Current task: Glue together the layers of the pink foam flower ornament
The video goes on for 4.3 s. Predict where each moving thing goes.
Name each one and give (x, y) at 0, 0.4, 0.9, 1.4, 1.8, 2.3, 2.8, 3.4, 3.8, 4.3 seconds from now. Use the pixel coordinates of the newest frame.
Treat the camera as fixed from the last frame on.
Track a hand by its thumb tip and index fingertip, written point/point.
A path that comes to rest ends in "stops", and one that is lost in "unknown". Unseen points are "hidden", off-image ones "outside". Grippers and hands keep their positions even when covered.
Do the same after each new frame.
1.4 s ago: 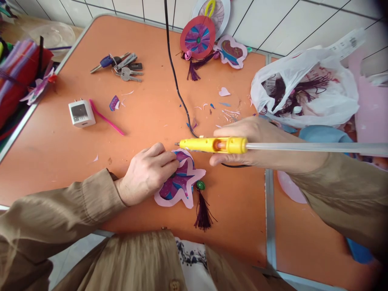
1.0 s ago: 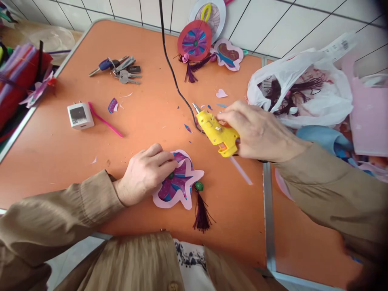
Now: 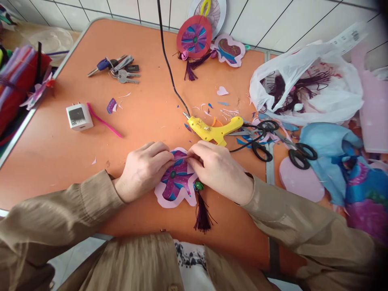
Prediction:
left hand: (174, 158)/(171, 162) (176, 156)/(169, 160) (174, 151)/(168, 156) (172, 150)/(167, 155) (173, 152)/(167, 157) (172, 152)/(166, 158) (171, 152)/(172, 157) (171, 151)/(170, 156) (169, 151)/(168, 156) (168, 150)/(168, 156)

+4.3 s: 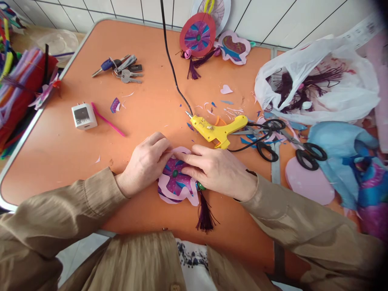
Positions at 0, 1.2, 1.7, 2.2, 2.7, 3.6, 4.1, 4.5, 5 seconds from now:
pink foam flower ornament with tassel: (177, 176) (178, 175) (179, 176) (179, 178) (177, 171) (185, 163) (187, 168) (184, 170) (177, 171)
left hand: (170, 149)/(170, 155) (167, 148)/(170, 156) (167, 148)/(170, 155) (174, 149)/(177, 147) (168, 142)/(168, 125) (181, 155)/(169, 159) (182, 160)/(171, 162) (180, 150)/(169, 163) (180, 154)/(166, 166)
right hand: (180, 168)/(174, 154) (194, 156)/(190, 162) (193, 151)/(185, 142) (181, 154)/(177, 149) (190, 155)/(198, 158) (200, 142)/(203, 151) (204, 140)/(209, 159) (202, 150)/(212, 166) (189, 159)/(200, 166)

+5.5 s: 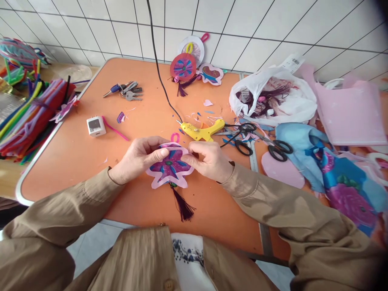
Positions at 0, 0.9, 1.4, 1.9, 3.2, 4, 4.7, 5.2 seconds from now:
pink foam flower ornament with tassel: (170, 165) (174, 172) (174, 172) (172, 172) (171, 173) (171, 176) (173, 178) (176, 166)
left hand: (172, 148)/(172, 154) (171, 146)/(164, 165) (171, 146)/(163, 165) (173, 145)/(168, 163) (171, 145)/(159, 163) (176, 149)/(160, 166) (177, 149)/(166, 168) (176, 153)/(170, 168)
right hand: (179, 156)/(194, 161) (181, 155)/(187, 161) (180, 155)/(187, 154) (182, 158)/(187, 164) (181, 161)/(183, 162) (178, 164)/(185, 167) (180, 155)/(192, 167) (185, 146)/(193, 158)

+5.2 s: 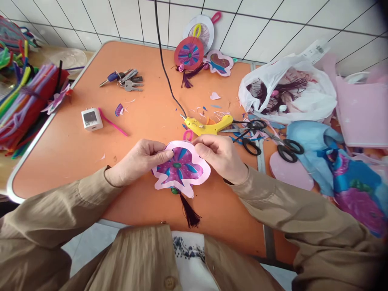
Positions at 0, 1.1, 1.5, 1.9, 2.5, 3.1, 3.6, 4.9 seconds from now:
pink foam flower ornament with tassel: (179, 167) (177, 143) (175, 136) (177, 128) (177, 134) (183, 151) (184, 147) (185, 148)
left hand: (179, 152)/(172, 167) (171, 139)/(166, 154) (166, 131)/(161, 145) (177, 154)/(176, 148) (172, 142)/(172, 147) (174, 148)/(167, 160) (176, 160)/(176, 157) (173, 151)/(165, 161)
right hand: (190, 145)/(198, 157) (193, 143)/(195, 155) (191, 150)/(190, 158) (185, 150)/(191, 159) (180, 156)/(189, 163) (195, 139)/(198, 151) (196, 133)/(200, 147) (191, 133)/(195, 141)

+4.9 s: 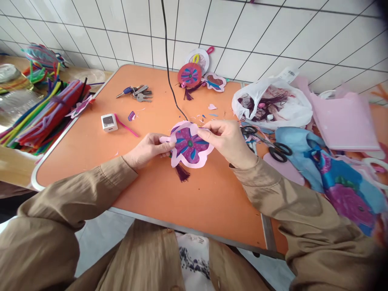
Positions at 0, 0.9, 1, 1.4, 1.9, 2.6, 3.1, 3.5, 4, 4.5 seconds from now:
pink foam flower ornament with tassel: (190, 144) (192, 160) (192, 162) (195, 169) (193, 172) (190, 176) (190, 171) (189, 166) (188, 160) (188, 157)
left hand: (180, 145)/(172, 156) (186, 160)/(181, 158) (186, 159)/(181, 158) (187, 166)/(181, 164) (188, 166)/(179, 166) (186, 167)/(178, 167) (188, 165)/(175, 164) (185, 160)/(175, 159) (182, 150)/(171, 154) (181, 146)/(170, 152)
right hand: (194, 132)/(197, 139) (192, 146)/(201, 152) unknown

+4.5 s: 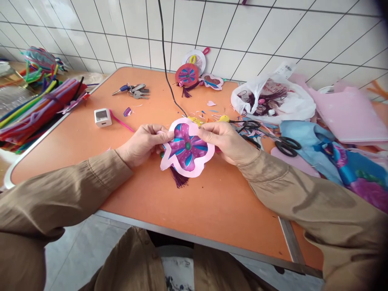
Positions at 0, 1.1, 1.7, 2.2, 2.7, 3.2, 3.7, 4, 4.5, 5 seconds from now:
pink foam flower ornament with tassel: (187, 147) (179, 123) (186, 131) (187, 132) (183, 126) (184, 131) (183, 126) (182, 128) (186, 133) (186, 134)
left hand: (179, 133)/(167, 143) (167, 117)/(159, 130) (173, 124)/(165, 139) (174, 126)/(164, 138) (170, 122)/(160, 134) (172, 127)/(164, 137) (173, 126)/(166, 136) (172, 125)/(167, 134) (174, 129)/(173, 139) (172, 135)/(174, 140)
right hand: (193, 131)/(194, 142) (202, 123)/(191, 125) (186, 149)/(183, 137) (191, 146)/(182, 130) (192, 140)/(189, 131) (192, 144)/(194, 143) (191, 139)/(189, 136) (193, 137)/(192, 137) (199, 134)/(196, 133) (200, 128)/(203, 132)

